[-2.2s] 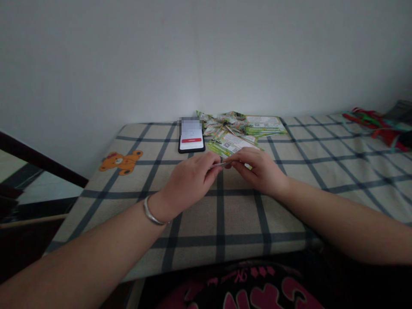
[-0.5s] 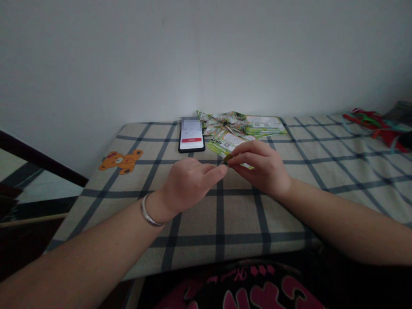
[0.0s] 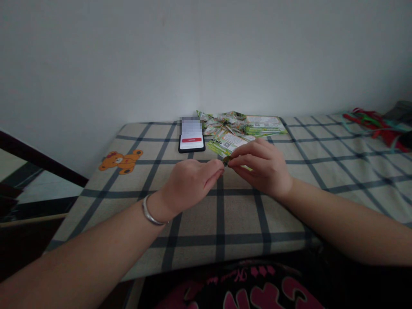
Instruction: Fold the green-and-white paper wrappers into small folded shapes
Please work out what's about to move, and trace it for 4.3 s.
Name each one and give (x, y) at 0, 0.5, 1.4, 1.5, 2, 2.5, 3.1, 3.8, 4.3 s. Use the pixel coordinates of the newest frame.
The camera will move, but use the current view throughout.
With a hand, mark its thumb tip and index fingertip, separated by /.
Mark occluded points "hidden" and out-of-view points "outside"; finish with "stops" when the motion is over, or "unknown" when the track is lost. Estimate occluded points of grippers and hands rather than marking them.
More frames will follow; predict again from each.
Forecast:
small folded green-and-white paper wrapper: (225, 161) (227, 163) (226, 163) (226, 163) (227, 163) (224, 164) (225, 167) (224, 167) (219, 167)

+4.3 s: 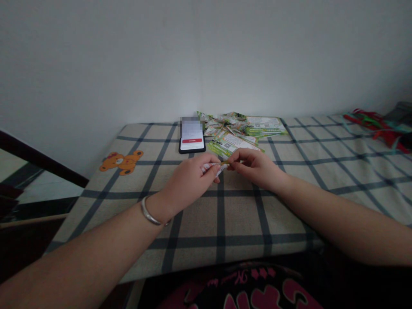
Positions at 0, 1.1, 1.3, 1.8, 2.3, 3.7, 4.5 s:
left hand: (220, 167)/(220, 170) (221, 171)/(222, 173) (221, 170)/(223, 172) (220, 173)/(220, 176) (219, 172)/(220, 174) (218, 167)/(217, 150) (221, 169)/(218, 151)
right hand: (231, 166)/(229, 167) (227, 172)/(231, 173) (227, 172)/(231, 174) (227, 176)/(227, 177) (233, 174)/(229, 173) (230, 156)/(237, 158) (226, 165)/(230, 169)

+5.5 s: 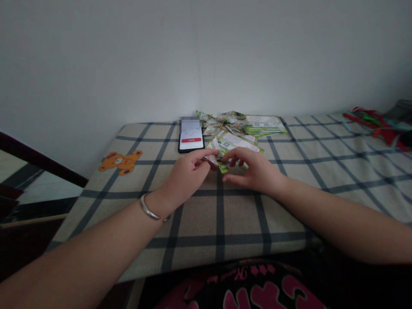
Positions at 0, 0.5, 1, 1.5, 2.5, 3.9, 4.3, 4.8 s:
left hand: (209, 162)/(220, 152) (213, 159)/(219, 153) (218, 167)/(221, 166) (218, 169)/(221, 171) (218, 169)/(222, 169) (219, 166)/(219, 170) (219, 162)/(218, 166) (219, 164)/(222, 160)
right hand: (223, 179)/(222, 163) (229, 165)/(227, 162) (230, 168)/(230, 167) (226, 160)/(229, 169) (226, 173)/(229, 171) (229, 173)/(231, 170) (225, 172)/(227, 167) (228, 164)/(231, 163)

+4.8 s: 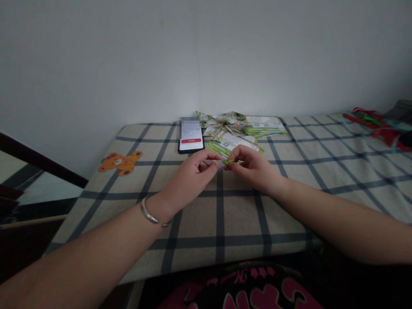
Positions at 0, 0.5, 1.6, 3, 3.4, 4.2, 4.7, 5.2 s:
small folded green-and-white paper wrapper: (220, 164) (219, 163) (223, 159) (222, 171) stops
left hand: (219, 165)/(222, 161) (218, 160)/(216, 153) (225, 171)/(224, 153) (217, 171)/(225, 164) (215, 171)/(219, 165) (210, 171)/(214, 172) stops
right hand: (228, 165)/(231, 164) (227, 166)/(228, 160) (225, 169)/(225, 154) (233, 168)/(221, 162) (235, 169)/(221, 162) (234, 173)/(222, 168) (232, 174)/(220, 173) (234, 176)/(219, 177)

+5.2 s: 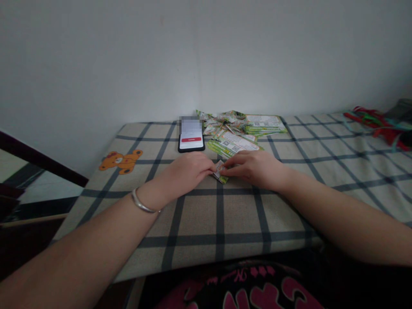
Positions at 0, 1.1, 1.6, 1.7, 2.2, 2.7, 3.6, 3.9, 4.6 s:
left hand: (212, 170)/(214, 174) (215, 175)/(220, 172) (210, 175)/(216, 177) (210, 175)/(215, 178) (214, 176)/(211, 175) (215, 176)/(210, 173) (214, 170)/(207, 173) stops

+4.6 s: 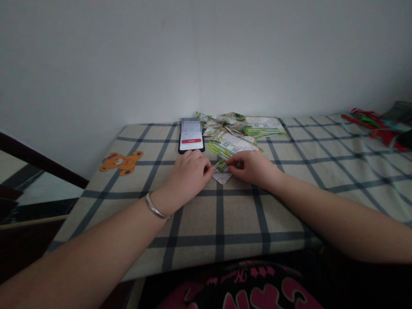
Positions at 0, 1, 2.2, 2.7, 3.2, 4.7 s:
left hand: (213, 168)/(206, 172) (214, 168)/(217, 166) (208, 179)/(214, 176) (207, 181)/(213, 176) (206, 180)/(207, 179) (215, 177)/(218, 166)
right hand: (231, 168)/(226, 166) (226, 170)/(225, 172) (226, 175)/(223, 175) (231, 174)/(227, 176) (236, 173)/(232, 178) (232, 172)/(226, 174)

